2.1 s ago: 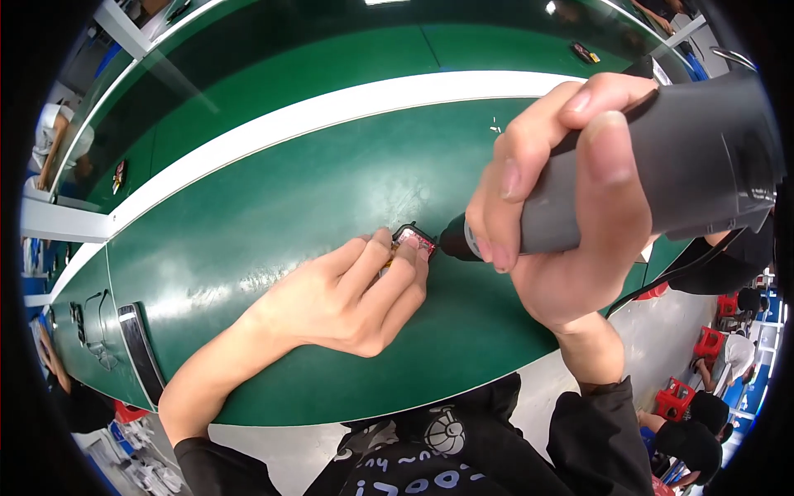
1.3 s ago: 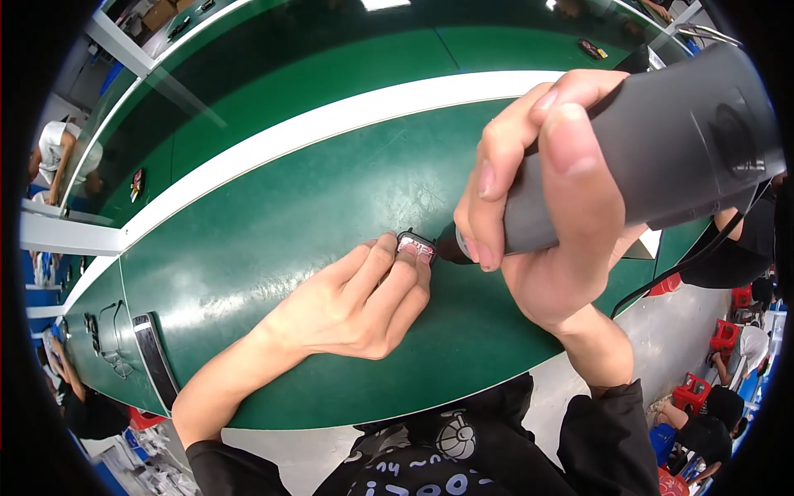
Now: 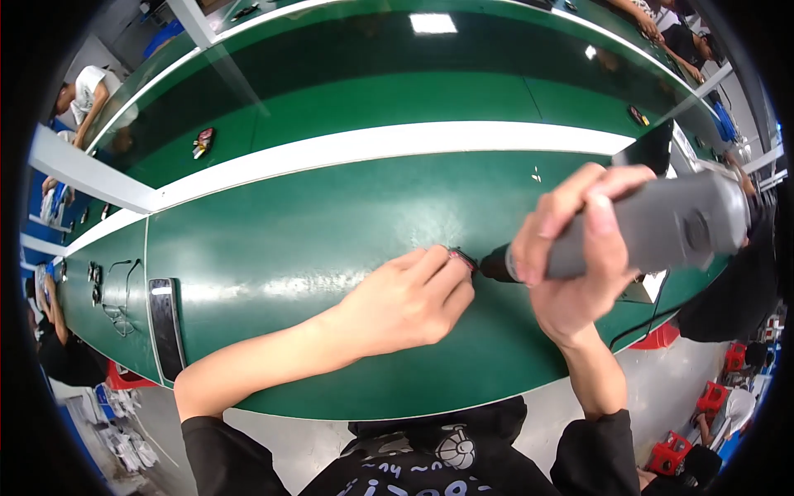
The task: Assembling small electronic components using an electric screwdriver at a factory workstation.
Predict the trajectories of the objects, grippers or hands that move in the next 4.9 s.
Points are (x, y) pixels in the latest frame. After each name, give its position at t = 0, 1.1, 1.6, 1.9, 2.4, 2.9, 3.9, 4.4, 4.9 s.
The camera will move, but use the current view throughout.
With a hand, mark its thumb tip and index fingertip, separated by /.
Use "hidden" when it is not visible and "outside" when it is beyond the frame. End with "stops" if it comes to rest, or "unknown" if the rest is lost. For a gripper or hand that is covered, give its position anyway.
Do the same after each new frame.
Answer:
grey electric screwdriver: (627, 232) (758, 228) (749, 224) (734, 227) (705, 284) (666, 284) (656, 276) (645, 275) (629, 281)
black watch case with red circuit board: (460, 262) (433, 83) stops
black watch case with red circuit board: (202, 143) (225, 130) (423, 251) (486, 294) (487, 290) (479, 291) (483, 292) (483, 291) (497, 284)
left hand: (443, 293)/(448, 282) (222, 138)/(225, 112) (397, 276)/(422, 261) (461, 323)/(483, 299) (462, 313)/(486, 295) (465, 311)/(471, 301) (472, 316)/(480, 301) (472, 310)/(482, 300) (480, 329)/(483, 304)
right hand: (611, 198)/(608, 183) (771, 194)/(760, 177) (742, 187)/(728, 199) (735, 193)/(720, 193) (701, 268)/(686, 246) (651, 269)/(640, 244) (645, 259)/(636, 240) (647, 254)/(634, 240) (630, 259)/(627, 254)

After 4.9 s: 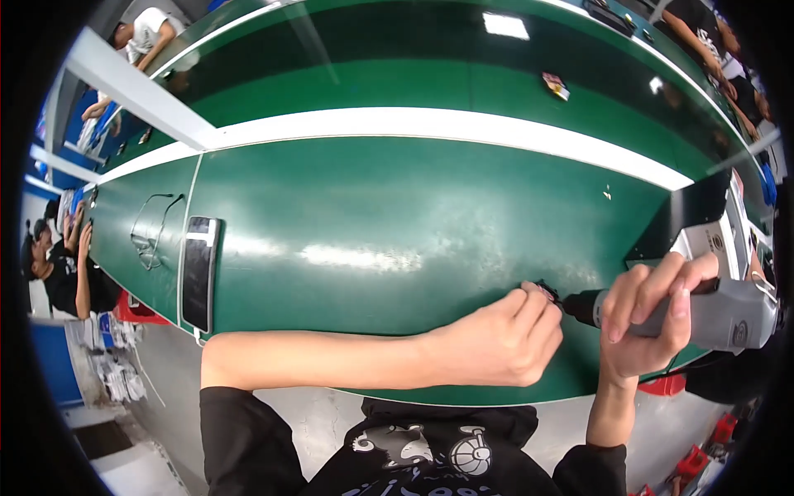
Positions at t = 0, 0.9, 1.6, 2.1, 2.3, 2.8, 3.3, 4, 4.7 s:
grey electric screwdriver: (676, 312) (620, 401) (552, 336) (562, 323) (562, 316) (571, 312) (559, 317) (555, 318) (545, 312)
black watch case with red circuit board: (543, 294) hidden (486, 99) stops
right hand: (683, 290)/(678, 288) (562, 378)/(596, 362) (530, 328)/(531, 328) (522, 324)/(539, 326) (522, 309)/(538, 312) (527, 317)/(547, 322) (526, 320)/(533, 320) (526, 323)/(529, 319) (515, 325)/(523, 311)

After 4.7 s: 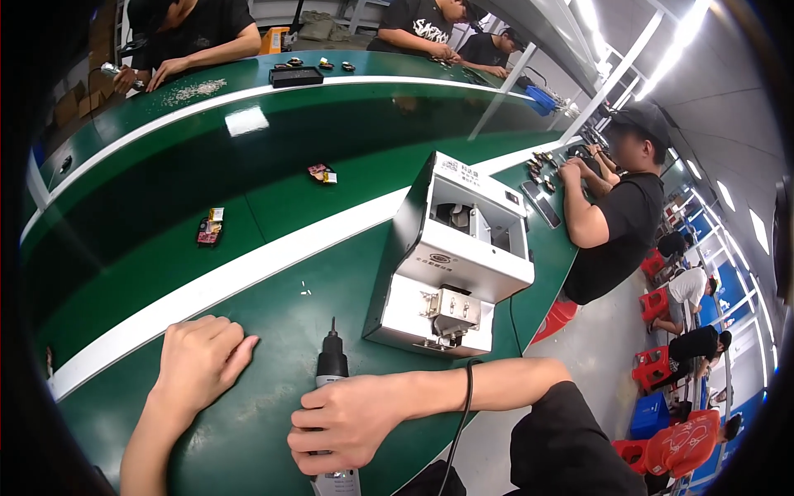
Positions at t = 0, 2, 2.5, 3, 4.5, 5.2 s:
grey electric screwdriver: (333, 424) (328, 424) (329, 424) (330, 424) (523, 370) (556, 269)
black watch case with red circuit board: hidden hidden hidden hidden (92, 323) (270, 379)

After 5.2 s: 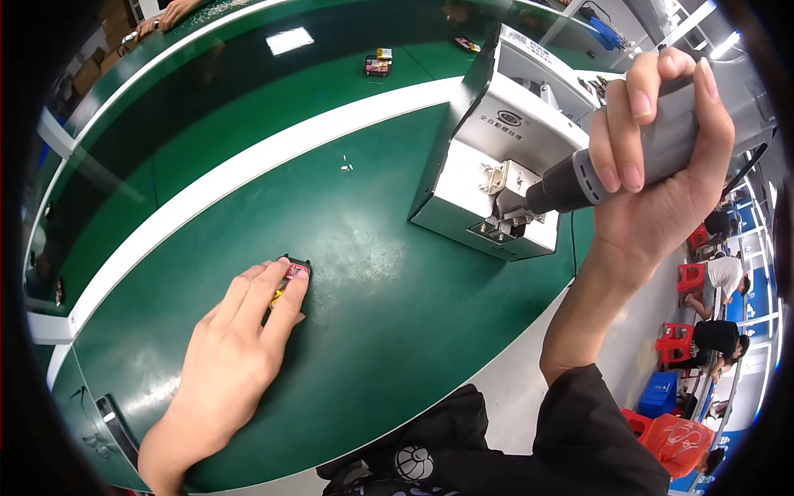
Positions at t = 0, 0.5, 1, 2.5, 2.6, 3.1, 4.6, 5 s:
grey electric screwdriver: (645, 146) (621, 148) (515, 208) (454, 190) (452, 192) (457, 205) (597, 145) (598, 144)
black watch case with red circuit board: (293, 273) (285, 279) (305, 307) (304, 300) (303, 302) (301, 306) (228, 141) (228, 141)
black watch case with red circuit board: (60, 293) (60, 293) (60, 293) (60, 293) (60, 293) (60, 293) (197, 304) (239, 326)
left hand: (287, 321)/(297, 279) (287, 304)/(299, 275) (322, 328)/(329, 314) (328, 322)/(330, 321) (328, 322)/(329, 321) (324, 327)/(328, 326) (206, 305)/(193, 287) (252, 355)/(244, 311)
right hand: (719, 94)/(665, 65) (694, 89)/(635, 77) (673, 95)/(532, 65) (429, 141)/(394, 164) (427, 148)/(391, 171) (413, 152)/(393, 171) (686, 103)/(634, 100) (676, 90)/(623, 82)

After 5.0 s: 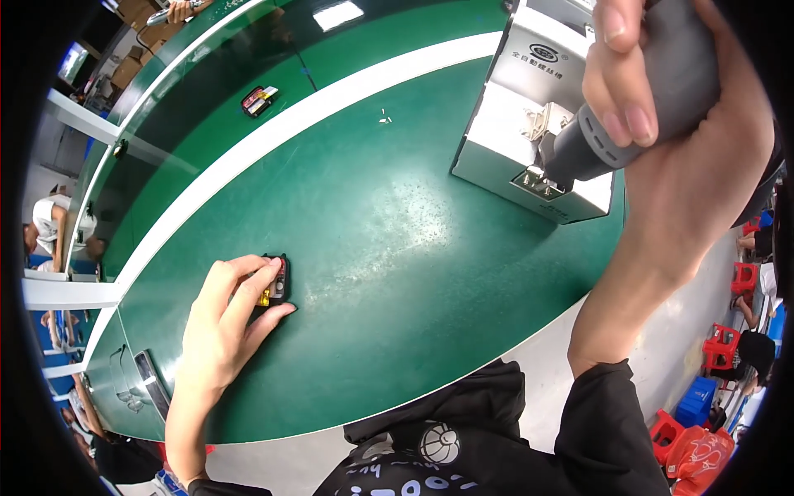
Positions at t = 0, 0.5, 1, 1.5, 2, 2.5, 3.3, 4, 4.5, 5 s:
grey electric screwdriver: (651, 87) (560, 119) (518, 165) (435, 210) (429, 217) (411, 221) (403, 262) (475, 263) (505, 266) (699, 111)
black watch case with red circuit board: (274, 280) (361, 298) (343, 297) (343, 299) (355, 296) (367, 294) (389, 285) (214, 138) stops
black watch case with red circuit board: hidden hidden hidden hidden (107, 252) (107, 252) (107, 252) (107, 252) (119, 230) (200, 234)
left hand: (287, 310)/(280, 266) (366, 313)/(377, 286) (367, 317)/(368, 304) (360, 326)/(366, 307) (362, 322)/(367, 309) (367, 326)/(371, 307) (381, 329)/(379, 311) (179, 175)/(169, 147) (132, 223)/(120, 219) (216, 241)/(197, 213)

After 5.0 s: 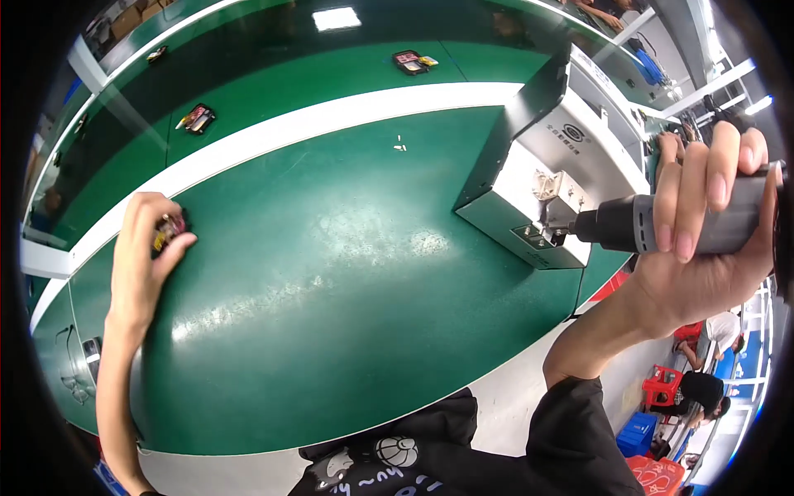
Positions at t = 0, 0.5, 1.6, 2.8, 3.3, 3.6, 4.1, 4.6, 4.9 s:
grey electric screwdriver: (689, 218) (687, 221) (557, 315) (549, 288) (554, 293) (606, 299) (734, 248) (711, 198) (720, 225)
black watch case with red circuit board: (170, 231) (333, 333) (375, 333) (393, 320) (389, 322) (390, 320) (387, 324) (383, 324) (381, 321)
left hand: (181, 238)/(166, 204) (321, 358)/(331, 323) (356, 350)/(359, 341) (374, 339)/(382, 331) (370, 348)/(379, 339) (371, 349)/(377, 344) (364, 353)/(368, 351) (363, 337)/(362, 342) (363, 333)/(362, 340)
right hand: (768, 190)/(739, 168) (763, 188)/(733, 163) (699, 278)/(626, 245) (606, 262)/(566, 248) (573, 280)/(534, 262) (570, 332)/(530, 269) unknown

